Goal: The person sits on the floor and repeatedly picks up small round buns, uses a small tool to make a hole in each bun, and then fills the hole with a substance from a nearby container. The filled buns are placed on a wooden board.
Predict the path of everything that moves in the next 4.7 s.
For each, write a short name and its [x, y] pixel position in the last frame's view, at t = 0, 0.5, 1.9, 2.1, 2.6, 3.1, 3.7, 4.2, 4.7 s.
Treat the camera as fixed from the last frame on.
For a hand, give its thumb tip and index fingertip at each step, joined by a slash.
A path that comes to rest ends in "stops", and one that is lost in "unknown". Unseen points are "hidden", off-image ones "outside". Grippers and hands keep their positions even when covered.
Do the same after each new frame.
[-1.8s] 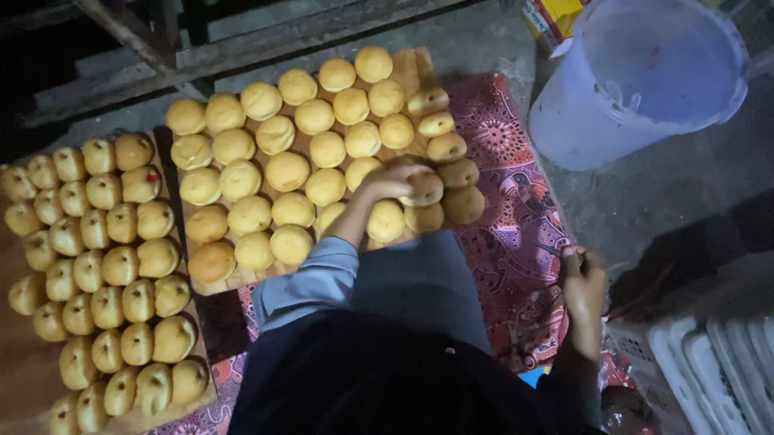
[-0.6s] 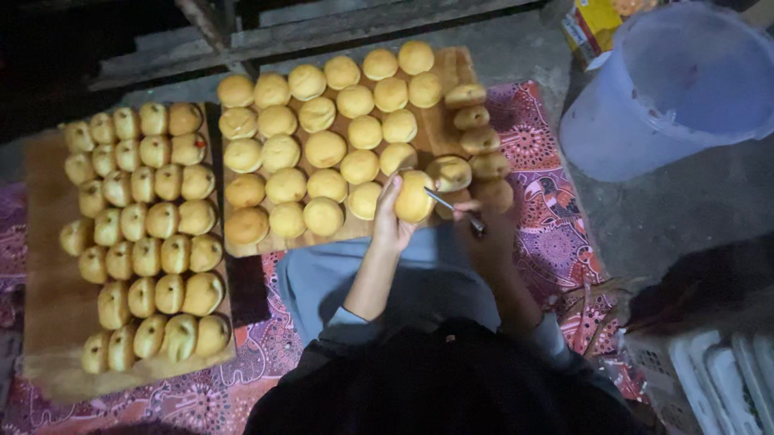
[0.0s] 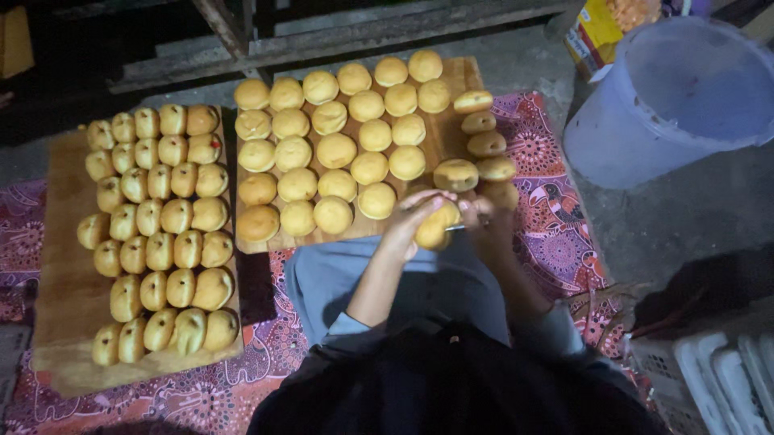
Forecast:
small metal tool: [461, 226] [463, 212] [581, 242] [570, 228] [436, 202] [423, 236] hidden hidden hidden
round golden bun: [434, 225] [437, 226] [452, 151] stops
round golden bun: [434, 95] [434, 95] [434, 95] [444, 93] [395, 198] [400, 238] [415, 246] stops
left hand: [438, 199]/[445, 191] [432, 204]/[435, 200] [446, 101]/[428, 73] [450, 104]/[439, 83] [371, 181]/[386, 170] [401, 223]/[403, 210] [403, 230]/[405, 220] [408, 230]/[411, 222] [409, 228]/[412, 222]
right hand: [463, 206]/[466, 218] [449, 208]/[451, 216] [600, 231]/[594, 237] [583, 219]/[575, 221] [444, 212]/[447, 205] [424, 221]/[427, 229] [421, 227]/[428, 228] [417, 224]/[431, 232] [426, 223]/[436, 231]

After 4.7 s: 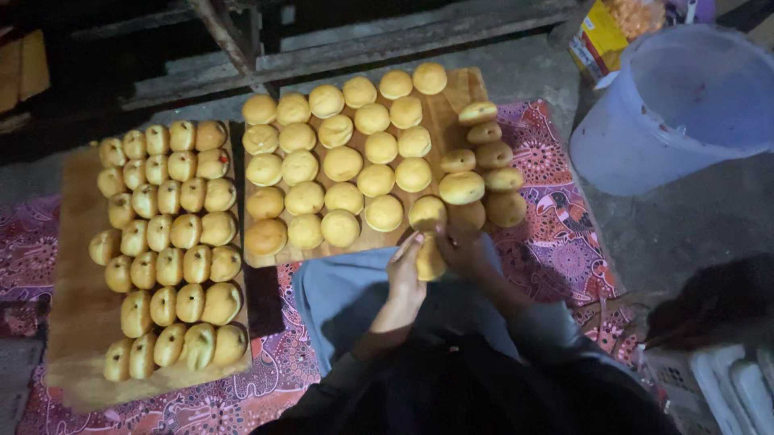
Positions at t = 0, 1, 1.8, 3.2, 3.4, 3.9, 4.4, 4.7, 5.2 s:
small metal tool: hidden [588, 245] hidden [468, 231] [482, 223] [518, 204] [555, 183] [590, 216] [539, 260]
round golden bun: [428, 256] [462, 138] [449, 139] stops
round golden bun: [429, 79] [429, 79] [452, 98] [433, 238] [440, 235] [448, 216] [442, 116] [451, 119] [436, 118]
left hand: [418, 238]/[421, 232] [450, 146]/[469, 129] [454, 92]/[447, 78] [429, 213]/[436, 212] [427, 219]/[431, 212] [452, 199]/[450, 193] [435, 130]/[447, 107] [440, 133]/[456, 111] [442, 236]/[413, 210]
right hand: [434, 234]/[445, 241] [615, 233]/[604, 243] [543, 211]/[540, 204] [450, 221]/[454, 232] [455, 211]/[457, 216] [471, 194]/[477, 209] [590, 169]/[579, 179] [617, 201]/[600, 213] [561, 248]/[550, 256]

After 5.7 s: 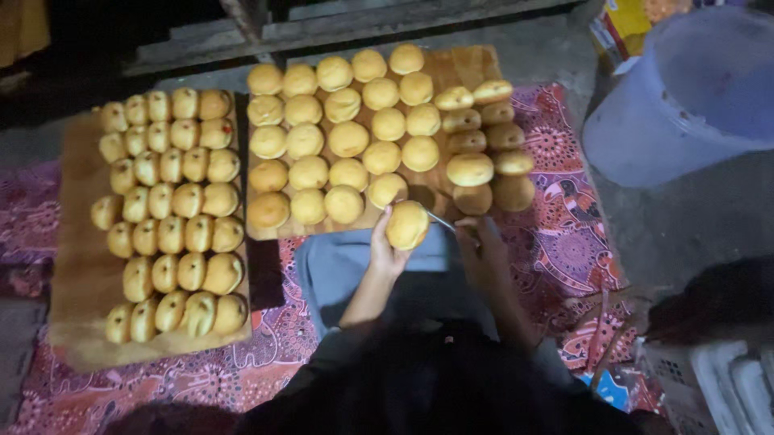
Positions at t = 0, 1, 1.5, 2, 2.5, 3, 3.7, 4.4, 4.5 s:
small metal tool: [449, 225] hidden hidden hidden [536, 222] [495, 215] [438, 205] hidden hidden
round golden bun: [406, 225] [422, 236] [427, 236] [433, 223] [436, 198] stops
round golden bun: [420, 153] [420, 153] [420, 153] [420, 153] [420, 153] [424, 154] [408, 194] [438, 218] [434, 220]
left hand: [386, 207]/[401, 199] [414, 221]/[418, 212] [421, 223]/[423, 217] [441, 223]/[431, 198] [428, 213]/[451, 189] [426, 156]/[407, 140] [400, 178]/[404, 168] [430, 199]/[433, 195] [431, 198]/[439, 196]
right hand: [461, 233]/[462, 225] [432, 229]/[442, 232] [437, 216]/[450, 230] [446, 205]/[454, 212] [547, 203]/[548, 216] [553, 234]/[550, 246] [443, 207]/[450, 211] [448, 196]/[453, 202] [449, 198]/[453, 210]

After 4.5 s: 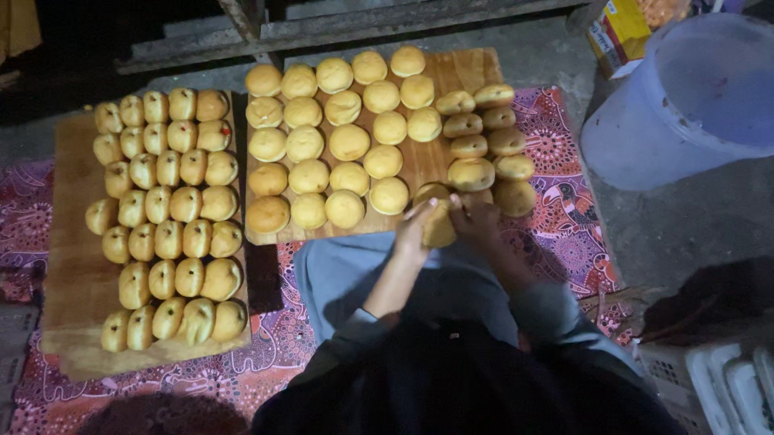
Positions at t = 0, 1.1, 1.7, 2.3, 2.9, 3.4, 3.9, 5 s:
small metal tool: hidden [552, 213] [504, 206] [447, 215] hidden hidden [523, 186] [493, 174]
round golden bun: [438, 222] [440, 175] [431, 172] stops
round golden bun: [423, 124] [423, 124] [426, 136] [421, 196] [447, 212] [441, 210] [437, 146] [432, 149]
round golden bun: [416, 92] [416, 92] [416, 92] [416, 92] [416, 92] [416, 92] [416, 92] [413, 119]
left hand: [435, 200]/[442, 198] [429, 186]/[449, 169] [433, 139]/[419, 116] [420, 183]/[422, 171] [438, 195]/[441, 190] [446, 198]/[447, 186] [430, 157]/[451, 135] [396, 116]/[397, 108]
right hand: [452, 200]/[456, 212] [573, 198]/[567, 208] [516, 196]/[518, 192] [452, 213]/[463, 215] [462, 192]/[468, 199] [454, 190]/[460, 198] [553, 166]/[548, 180] [500, 177]/[501, 169]

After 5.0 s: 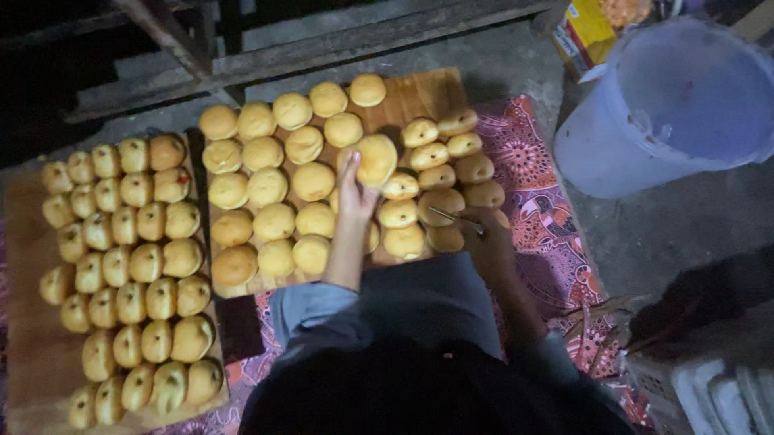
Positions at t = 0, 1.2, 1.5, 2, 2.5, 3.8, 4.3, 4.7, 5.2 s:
small metal tool: [457, 219] [442, 240] [454, 227] [475, 205] [542, 221] [430, 232] [432, 255] [422, 271] [423, 272]
round golden bun: [374, 160] [407, 251] [414, 247] [388, 168] [396, 157] [389, 156] stops
round golden bun: [366, 89] [366, 89] [366, 89] [366, 89] [366, 89] [389, 242] [381, 258] [370, 257] [392, 276]
left hand: [356, 158]/[356, 148] [396, 229]/[401, 221] [402, 229]/[407, 220] [391, 188]/[399, 155] [391, 160]/[400, 140] [384, 247]/[375, 213] [370, 261]/[367, 223] [347, 246]/[355, 228] [396, 262]/[398, 245]
right hand: [463, 222]/[465, 212] [426, 227]/[431, 236] [426, 220]/[433, 230] [499, 186]/[500, 197] [561, 201]/[557, 212] [438, 234]/[443, 228] [441, 255]/[449, 253] [426, 276]/[436, 273] [424, 256]/[428, 264]

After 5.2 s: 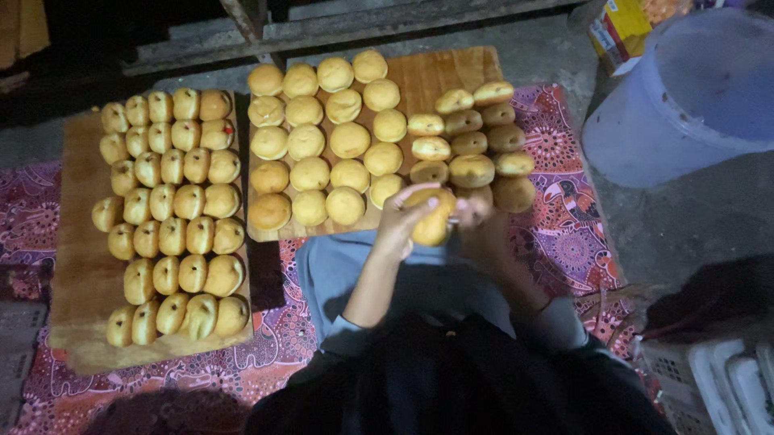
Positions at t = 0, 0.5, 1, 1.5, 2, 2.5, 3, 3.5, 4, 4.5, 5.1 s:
small metal tool: [457, 220] [489, 209] [523, 198] [556, 187] [590, 246] [561, 239] [532, 231] [505, 224] [506, 213] [515, 230] [449, 224]
round golden bun: [429, 216] [435, 217] [435, 212] [433, 124] [422, 104] stops
round golden bun: [386, 191] [386, 191] [386, 191] [386, 191] [386, 191] [386, 191] [386, 191] [386, 191] [386, 191] [386, 191] [401, 228]
left hand: [435, 202]/[438, 188] [433, 201]/[432, 194] [421, 191]/[427, 186] [433, 146]/[439, 111] [421, 108]/[433, 98] [418, 108]/[411, 92] [409, 110]/[406, 98] [262, 219]/[253, 219] [270, 226]/[249, 223] [346, 203]/[341, 191] [402, 227]/[386, 211]
right hand: [460, 203]/[461, 214] [454, 193]/[454, 189] [445, 184]/[452, 198] [584, 169]/[580, 181] [613, 233]/[600, 244] [566, 229]/[566, 242] [563, 239]/[555, 252] [516, 216]/[506, 217] [524, 196]/[513, 195] [518, 223]/[505, 220] [465, 224]/[462, 222]

